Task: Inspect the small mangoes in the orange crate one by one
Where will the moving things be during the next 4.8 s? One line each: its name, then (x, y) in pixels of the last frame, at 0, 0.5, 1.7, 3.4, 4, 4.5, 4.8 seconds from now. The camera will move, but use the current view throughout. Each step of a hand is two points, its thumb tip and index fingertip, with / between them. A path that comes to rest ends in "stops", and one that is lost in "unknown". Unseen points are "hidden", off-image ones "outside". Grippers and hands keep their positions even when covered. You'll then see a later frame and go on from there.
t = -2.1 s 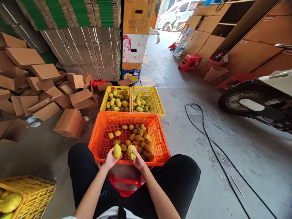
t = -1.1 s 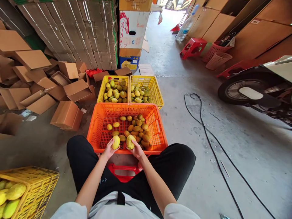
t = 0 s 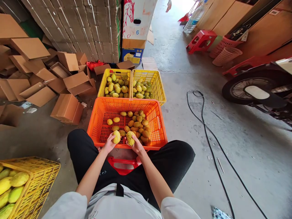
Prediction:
blemished yellow-green mango: (130, 138) (129, 137) (127, 117) hidden hidden hidden hidden
left hand: (116, 135)/(115, 130) (113, 133)/(115, 130) (117, 136)/(115, 135) (117, 142)/(116, 145) (117, 147)/(117, 148) stops
right hand: (130, 135)/(130, 133) (131, 135)/(130, 132) (128, 102)/(128, 104) (138, 135)/(137, 134) (128, 135)/(132, 134) (138, 131)/(143, 128) (140, 136)/(140, 133)

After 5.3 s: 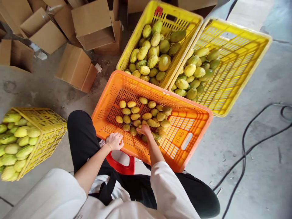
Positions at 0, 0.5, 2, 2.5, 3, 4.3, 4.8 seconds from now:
bright green mango: hidden hidden (136, 127) (138, 131) (128, 141) (106, 123) (137, 124)
large olive-green mango: hidden hidden (143, 125) (148, 124) (145, 135) (188, 153) (189, 154)
left hand: (121, 140)/(121, 140) (121, 141)/(121, 141) (122, 137)/(121, 136) (128, 138)/(129, 128) (134, 144)/(134, 130) (108, 110)/(120, 106) (157, 113)/(150, 113)
right hand: (138, 128)/(141, 125) (123, 127)/(127, 124) (139, 118)/(138, 119) (147, 125)/(148, 120) (140, 140)/(146, 125) (208, 144)/(192, 140) (209, 146)/(194, 146)

